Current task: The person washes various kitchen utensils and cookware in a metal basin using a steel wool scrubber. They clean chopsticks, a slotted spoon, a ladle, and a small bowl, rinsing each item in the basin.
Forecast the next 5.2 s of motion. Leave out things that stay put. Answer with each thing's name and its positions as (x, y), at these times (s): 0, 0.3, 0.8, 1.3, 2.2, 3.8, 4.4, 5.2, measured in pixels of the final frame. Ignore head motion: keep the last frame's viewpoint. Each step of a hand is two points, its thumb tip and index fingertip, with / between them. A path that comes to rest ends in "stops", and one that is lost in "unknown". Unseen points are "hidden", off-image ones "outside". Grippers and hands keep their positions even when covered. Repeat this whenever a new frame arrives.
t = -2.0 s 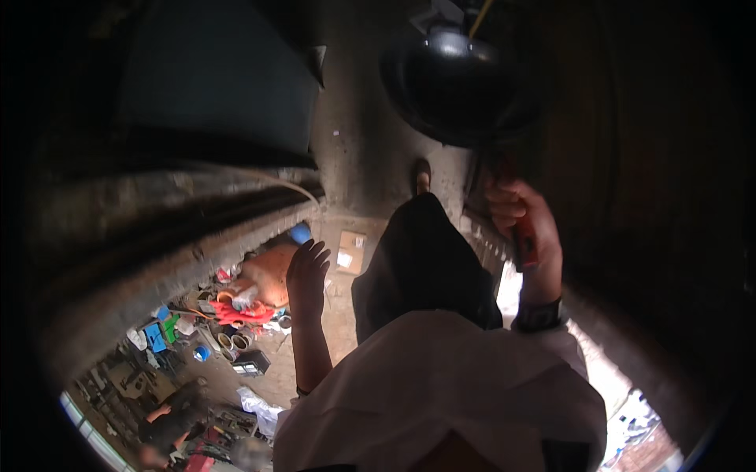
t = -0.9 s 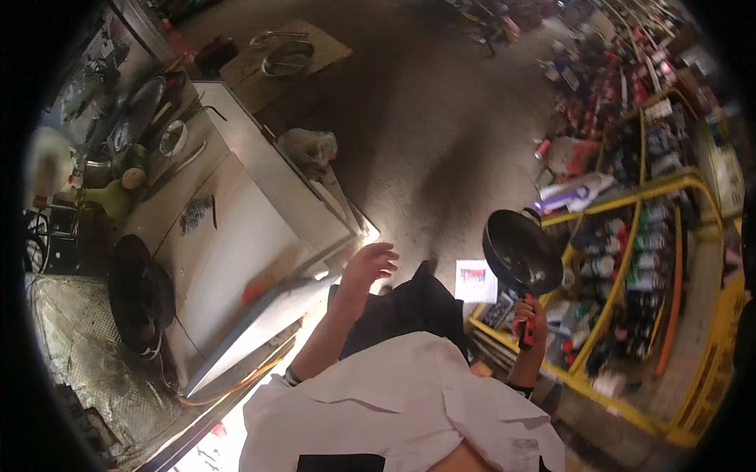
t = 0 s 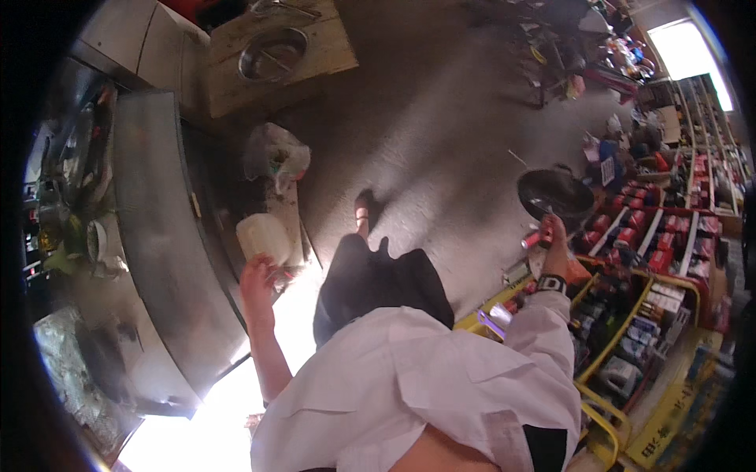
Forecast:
black wok with orange handle: (555, 198) (542, 184) (550, 188) (569, 166) (606, 180) (584, 185) (594, 148) outside
printed paper leaflet: (607, 171) (607, 171) (607, 171) (607, 171) (607, 171) (616, 174) (595, 181) (456, 79)
left hand: (260, 266)/(266, 256) (258, 187)/(262, 180) (309, 93)/(312, 93) (464, 28)/(462, 29) (597, 73)/(596, 75) (614, 158)/(614, 157) (605, 177)/(605, 177) (478, 89)/(459, 93)
right hand: (556, 224)/(551, 224) (563, 220)/(563, 224) (551, 226)/(549, 233) (559, 200)/(558, 206) (603, 180)/(602, 180) (613, 164)/(614, 163) (591, 130)/(589, 122) (503, 7)/(507, 8)

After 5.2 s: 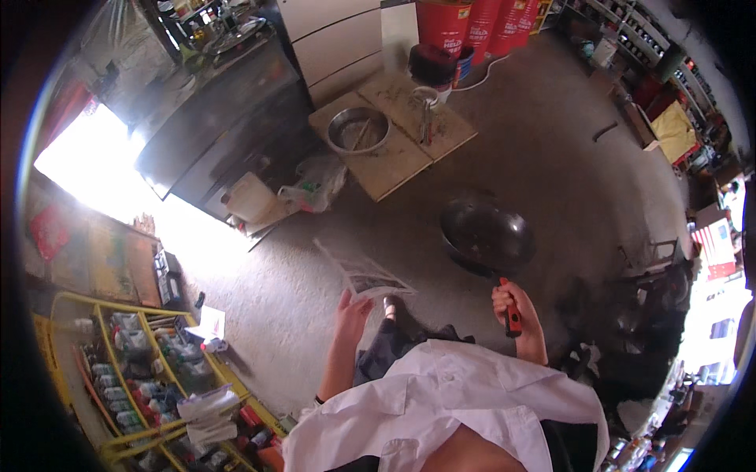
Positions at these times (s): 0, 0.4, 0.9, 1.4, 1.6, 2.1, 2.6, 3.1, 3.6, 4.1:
black wok with orange handle: (487, 235) (530, 180) (500, 119) (460, 112) (453, 113) (441, 120) (445, 124) (445, 124) hidden hidden
printed paper leaflet: (364, 275) (443, 137) (461, 123) (431, 137) (420, 146) hidden hidden hidden hidden hidden
steel wool scrubber: hidden hidden hidden hidden hidden hidden hidden (148, 115) (148, 115) (168, 116)
left hand: (360, 300)/(352, 285) (427, 164)/(429, 156) (449, 149)/(449, 147) (423, 164)/(412, 158) (414, 166)/(406, 164) (400, 183)/(397, 184) (356, 227)/(349, 231) (278, 253)/(275, 256) (210, 273)/(211, 275) (164, 297)/(166, 297)
right hand: (502, 286)/(507, 292) (542, 240)/(535, 239) (514, 184)/(509, 183) (464, 173)/(463, 173) (445, 177)/(446, 177) (420, 181)/(423, 182) (448, 181)/(452, 180) (345, 144)/(349, 140) (169, 137)/(170, 132) (166, 120)/(165, 113)

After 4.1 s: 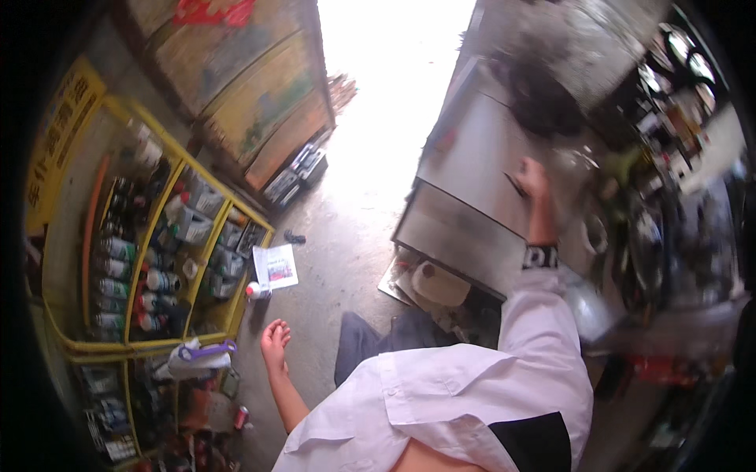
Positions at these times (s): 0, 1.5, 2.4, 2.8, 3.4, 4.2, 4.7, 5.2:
steel wool scrubber: (523, 181) (385, 22) (398, 19) (372, 15) (332, 46) (331, 55) stops
left hand: (278, 327)/(279, 321) (381, 25)/(382, 18) (394, 20)/(392, 19) (359, 37)/(357, 37) (330, 65)/(331, 68) stops
right hand: (515, 174)/(523, 160) (394, 29)/(389, 28) (402, 22)/(402, 23) (376, 17)/(375, 19) (336, 49)/(333, 52) (335, 58)/(331, 62) stops

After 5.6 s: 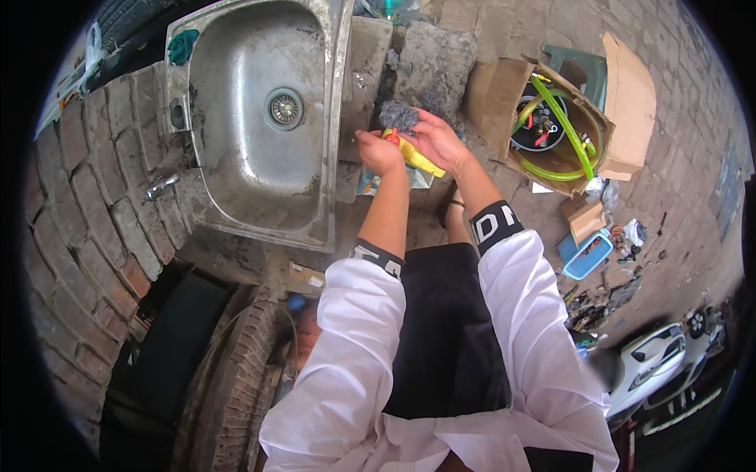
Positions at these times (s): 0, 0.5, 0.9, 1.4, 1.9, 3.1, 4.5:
steel wool scrubber: (398, 116) (446, 110) (539, 184) (254, 287) (131, 316) (66, 289) (99, 319)
left hand: (356, 130)/(381, 134) (374, 177)/(377, 176) (325, 310)/(324, 304) (269, 400)/(269, 397) outside (114, 433)/(112, 427) (140, 379)/(135, 374)
right hand: (412, 125)/(401, 108) (456, 121)/(453, 107) (554, 204)/(533, 151) (255, 299)/(241, 267) (131, 320)/(129, 311) (64, 290)/(65, 286) (97, 320)/(100, 320)

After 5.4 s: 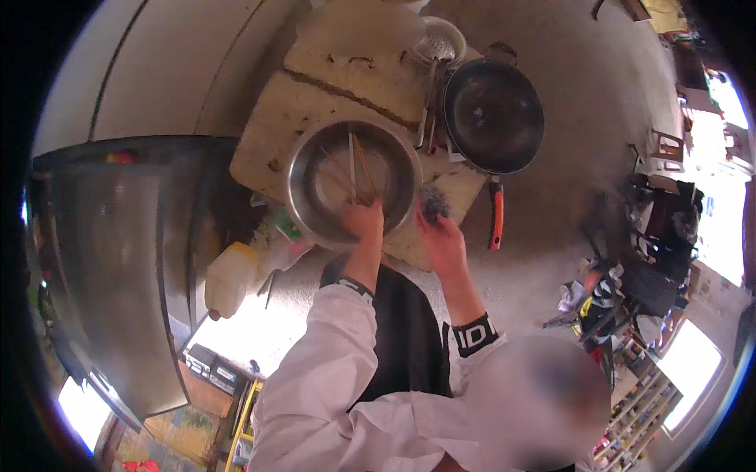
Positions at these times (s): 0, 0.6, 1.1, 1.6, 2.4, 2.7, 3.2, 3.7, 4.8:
steel wool scrubber: (433, 203) (369, 175) (371, 168) (366, 166) (357, 163) (335, 189) (350, 174) (364, 178) (372, 177)
bunch of chopsticks: (356, 169) (338, 188) (331, 182) (349, 170) (327, 190) (326, 191) (335, 202) (329, 191) (324, 187)
left hand: (377, 198)/(351, 201) (338, 215)/(337, 216) (325, 211)/(329, 213) (331, 208)/(333, 207) (316, 221)/(321, 222) (320, 215)/(323, 217) (325, 229)/(330, 235) (323, 218)/(326, 223) (318, 216)/(320, 219)
right hand: (440, 217)/(433, 199) (362, 194)/(370, 167) (359, 185)/(364, 165) (333, 199)/(329, 182) (355, 179)/(358, 161) (336, 193)/(337, 184) (345, 184)/(345, 174) (362, 181)/(367, 166) (360, 184)/(367, 170)

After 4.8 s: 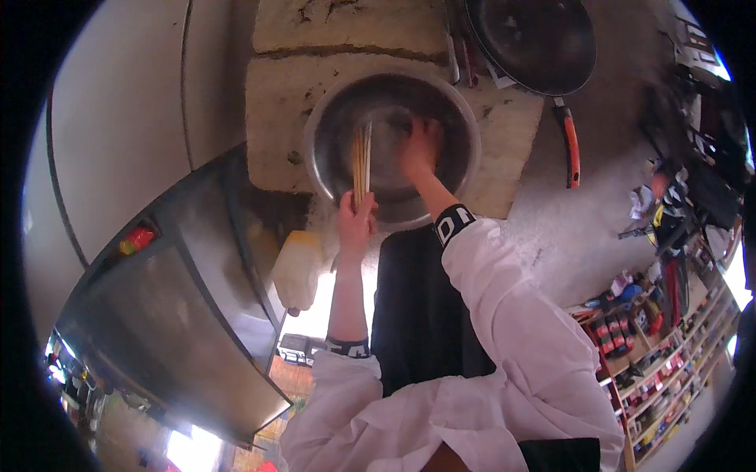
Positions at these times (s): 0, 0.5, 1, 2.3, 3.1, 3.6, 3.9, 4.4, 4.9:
steel wool scrubber: (413, 127) (398, 146) (390, 163) (389, 132) (408, 120) (419, 140) (416, 119) (398, 140) (400, 153)
bunch of chopsticks: (361, 165) (385, 160) (379, 163) (389, 180) (374, 168) (385, 163) (371, 173) (388, 155) (395, 174)
left hand: (367, 194)/(370, 195) (387, 184)/(392, 191) (384, 199)/(389, 207) (394, 199)/(391, 193) (385, 198)/(390, 206) (391, 192)/(400, 201) (382, 206)/(387, 211) (398, 186)/(406, 199) (402, 210)/(412, 228)
right hand: (402, 140)/(405, 122) (398, 140)/(401, 141) (388, 158)/(388, 164) (380, 140)/(384, 125) (412, 128)/(414, 114) (406, 137)/(417, 136) (406, 120)/(415, 111) (395, 135)/(397, 138) (394, 153)/(391, 153)

